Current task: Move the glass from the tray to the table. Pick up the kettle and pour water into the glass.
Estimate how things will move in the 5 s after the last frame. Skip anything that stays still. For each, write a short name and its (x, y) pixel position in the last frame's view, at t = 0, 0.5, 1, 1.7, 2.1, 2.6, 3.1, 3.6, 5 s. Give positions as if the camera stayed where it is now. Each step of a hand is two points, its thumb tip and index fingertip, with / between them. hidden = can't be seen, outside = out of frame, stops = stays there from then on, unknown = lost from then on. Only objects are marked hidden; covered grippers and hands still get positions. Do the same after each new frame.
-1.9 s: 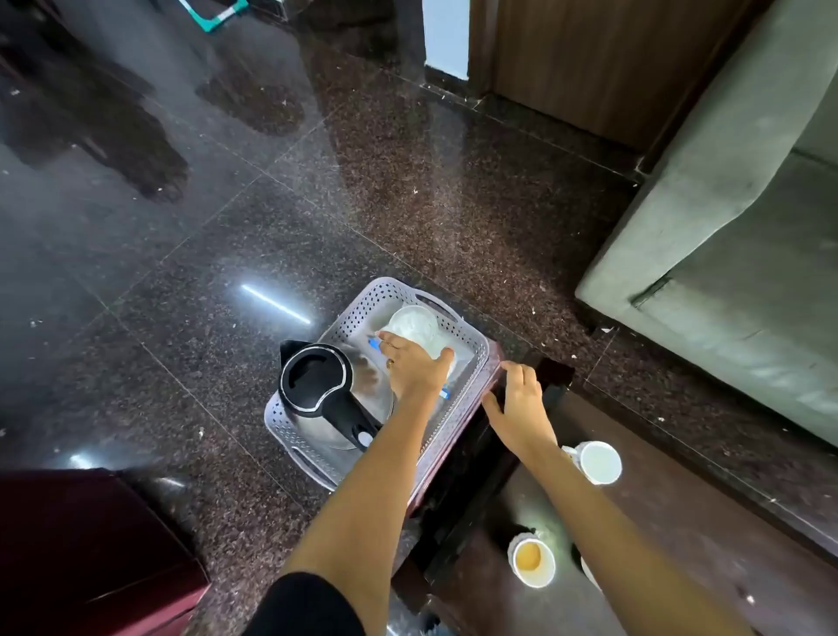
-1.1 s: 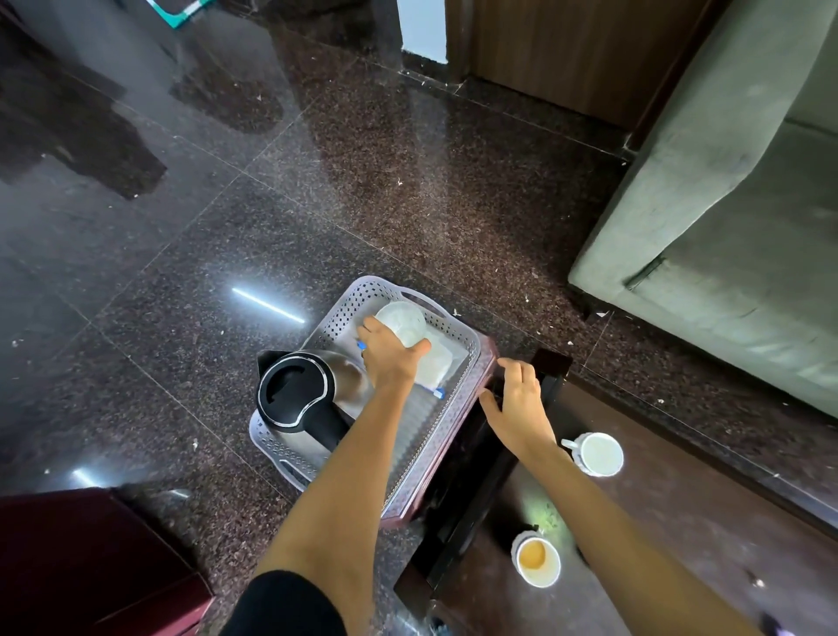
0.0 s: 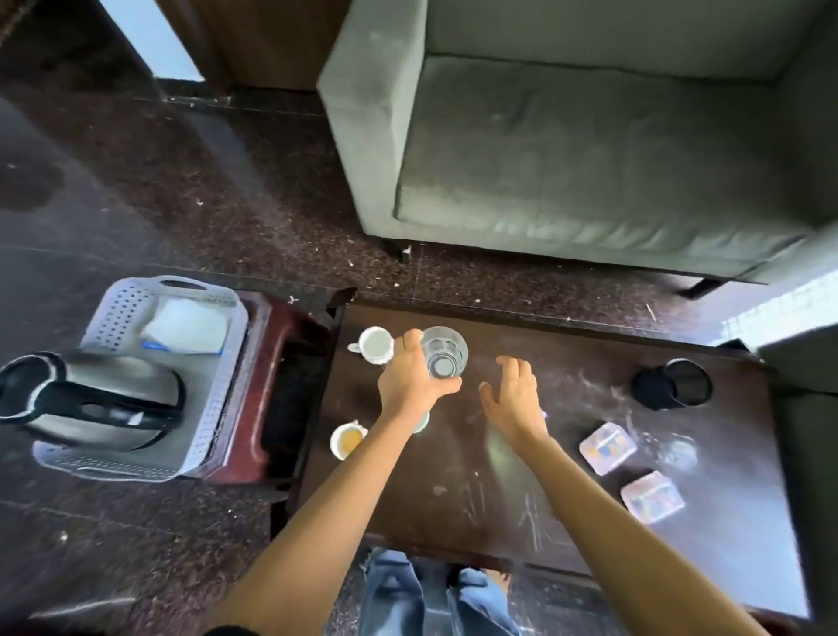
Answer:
clear drinking glass: (443, 354) (508, 417) (512, 435) (503, 435) stops
steel kettle with black handle: (94, 400) (94, 400) (94, 400) (94, 400) (94, 400) (94, 400) (125, 394) (121, 378) (550, 466)
left hand: (462, 382)/(423, 345) (525, 447)/(490, 403) (528, 463)/(495, 422) (518, 439)/(472, 393) (385, 365)/(357, 355) (149, 433)/(139, 439) (59, 464)/(54, 472) (27, 460)/(22, 466) (539, 552)/(493, 435)
right hand: (485, 386)/(500, 364) (556, 438)/(562, 419) (562, 450)/(568, 431) (548, 442)/(557, 422) (428, 386)/(440, 358) (190, 397)/(210, 367) (57, 399)/(105, 414) (56, 352)/(105, 383) (629, 463)/(632, 520)

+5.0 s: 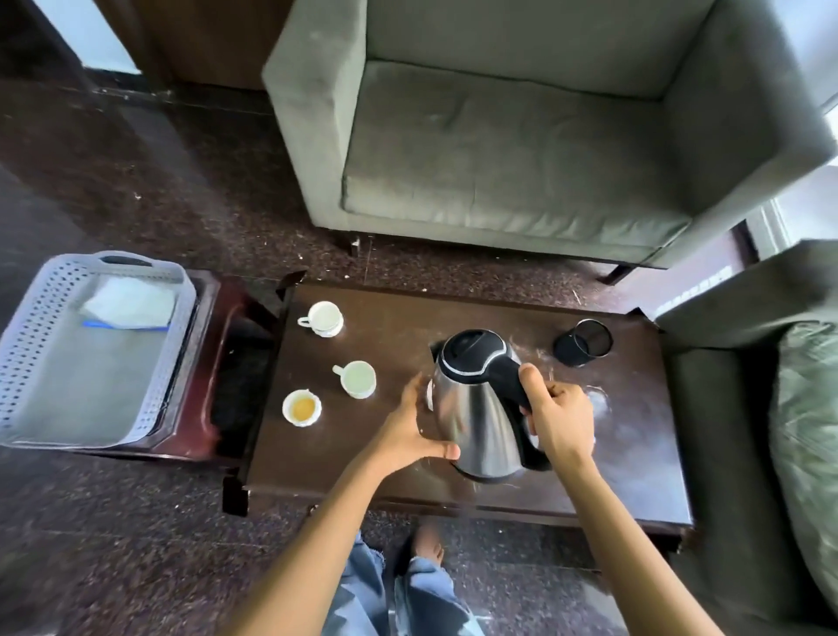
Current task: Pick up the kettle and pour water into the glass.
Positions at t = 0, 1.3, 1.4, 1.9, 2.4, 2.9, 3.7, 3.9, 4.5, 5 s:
steel kettle with black handle: (482, 407) (508, 455) (508, 453) (516, 452) (523, 451) stops
left hand: (465, 457)/(430, 375) (489, 465)/(474, 435) (490, 462)/(473, 433) (500, 457)/(486, 439) (509, 453)/(495, 442) (507, 452)/(493, 437) (508, 454)/(493, 441) stops
right hand: (528, 367)/(534, 418) (486, 394)/(516, 429) (485, 391)/(514, 426) (485, 382)/(515, 405) (485, 374)/(518, 409) (484, 373)/(517, 401) stops

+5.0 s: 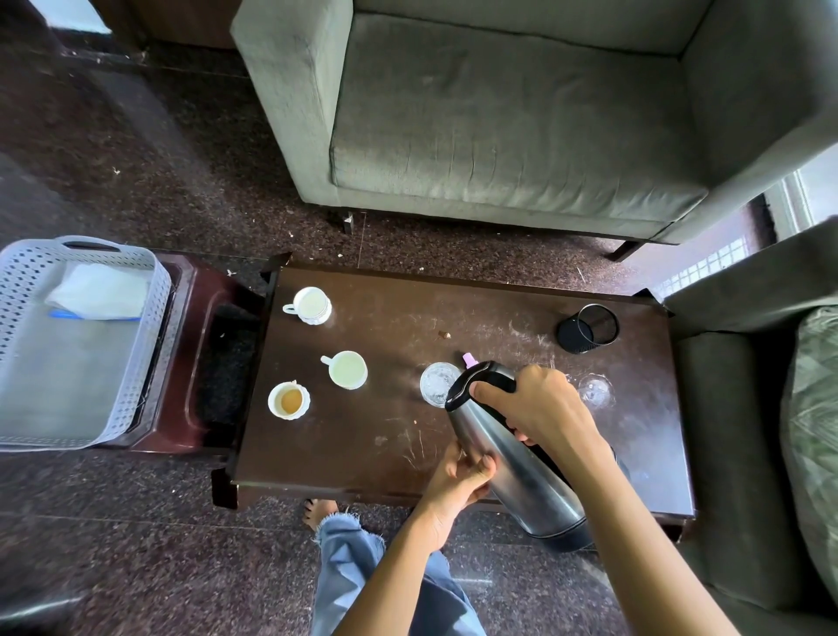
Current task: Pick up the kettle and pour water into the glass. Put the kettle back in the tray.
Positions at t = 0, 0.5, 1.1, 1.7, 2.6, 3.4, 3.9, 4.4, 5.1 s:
clear drinking glass: (440, 384) (440, 384) (440, 384) (440, 384) (440, 384) (440, 384) (440, 384) (440, 384) (440, 352)
steel kettle with black handle: (520, 459) (503, 460) (429, 420) (120, 303) (40, 368) (23, 388) stops
left hand: (503, 466)/(488, 448) (484, 474)/(459, 420) (361, 407)/(357, 380) outside outside (74, 399)/(83, 392) (250, 385)/(258, 378) (369, 413)/(375, 410) (395, 374)/(400, 373)
right hand: (477, 381)/(511, 404) (499, 411)/(528, 457) (446, 436)/(460, 476) (12, 307)/(59, 344) outside outside/(38, 353) (309, 356)/(316, 348) (428, 412)/(453, 358) (434, 375)/(450, 329)

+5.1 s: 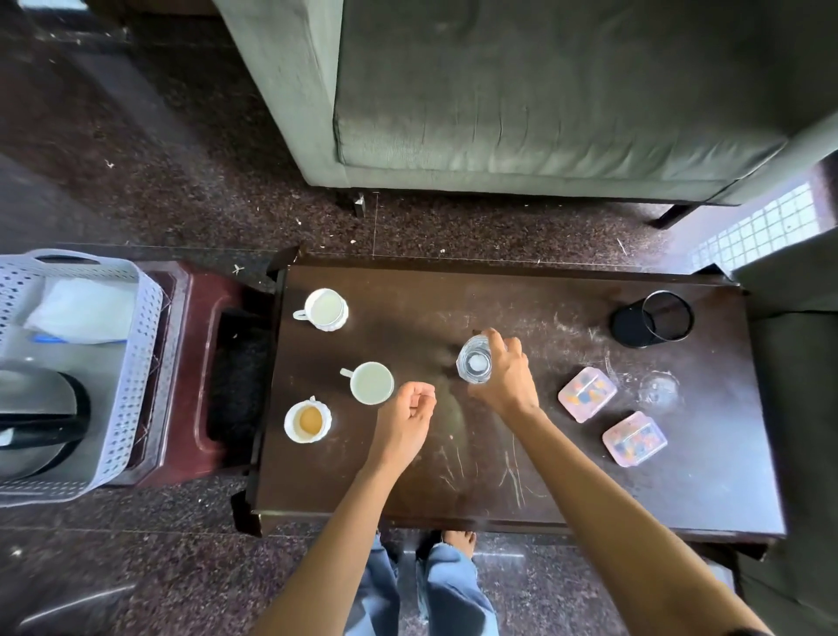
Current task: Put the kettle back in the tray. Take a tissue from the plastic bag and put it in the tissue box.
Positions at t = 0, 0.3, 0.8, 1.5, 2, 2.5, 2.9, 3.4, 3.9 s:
clear drinking glass: (478, 359) (473, 312) (472, 299) stops
clear plastic bag with blue zip: (81, 311) (81, 311) (81, 311) (81, 311) (81, 311) (66, 307) (64, 236) (316, 336) (448, 405)
white tissue: (84, 308) (84, 308) (84, 308) (84, 308) (84, 308) (65, 295) (86, 225) (321, 321) (453, 409)
left hand: (429, 394)/(434, 392) (431, 356)/(436, 352) (434, 339)/(441, 338) (218, 299)/(229, 292) (29, 376)/(48, 366) (53, 370)/(66, 368) outside/(53, 313) (317, 342)/(318, 346) (446, 413)/(444, 430)
right hand: (472, 388)/(488, 333) (465, 340)/(481, 290) (466, 326)/(482, 277) (234, 267)/(230, 239) (96, 347)/(79, 342) (87, 342)/(95, 320) (109, 263)/(97, 260) (328, 377)/(341, 364) (484, 430)/(491, 431)

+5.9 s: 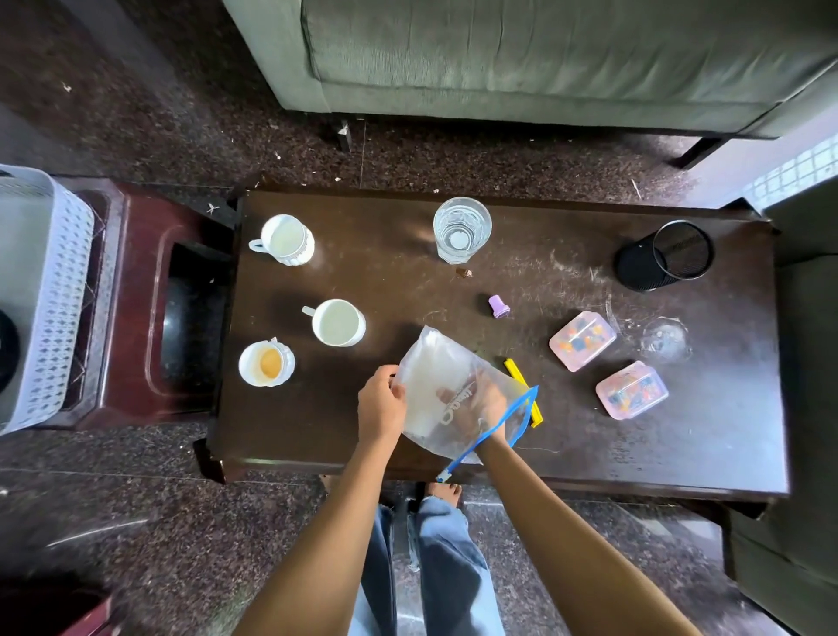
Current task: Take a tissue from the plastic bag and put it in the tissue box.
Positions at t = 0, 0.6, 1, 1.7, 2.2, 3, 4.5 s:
clear plastic bag with blue zip: (458, 397) (457, 394) (451, 402) (421, 389) stops
white tissue: (435, 387) (434, 385) (452, 401) (532, 388) (523, 355) (496, 287) (679, 263)
left hand: (399, 381)/(398, 370) (392, 386)/(395, 382) (386, 401)/(391, 398) (350, 401)/(358, 402) (454, 344)/(467, 358) (477, 265)/(532, 319) (653, 241)/(679, 260)
right hand: (441, 390)/(461, 380) (443, 385)/(448, 380) (462, 398)/(468, 387) (523, 387)/(537, 376) (503, 360)/(513, 335) (483, 306)/(518, 282) (665, 263)/(677, 251)

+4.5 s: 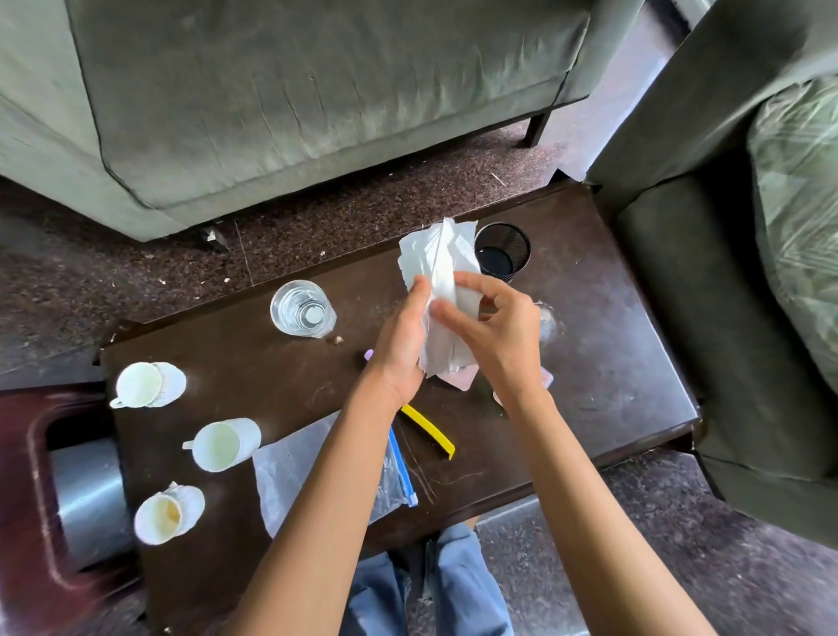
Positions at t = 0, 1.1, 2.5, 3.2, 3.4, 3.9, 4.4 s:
white tissue: (443, 295) (477, 276) (502, 206) (486, 209) (492, 207) (505, 217) (508, 228)
left hand: (424, 279)/(460, 281) (463, 271)/(456, 253) (493, 216)/(488, 229) (486, 225)/(475, 239) (490, 226)/(482, 241) (498, 229)/(485, 236) (495, 240)/(492, 256)
right hand: (436, 296)/(448, 279) (505, 279)/(516, 262) (518, 228)/(510, 216) (498, 246)/(496, 247) (500, 237)/(500, 243) (517, 243)/(521, 234) (517, 251)/(524, 261)

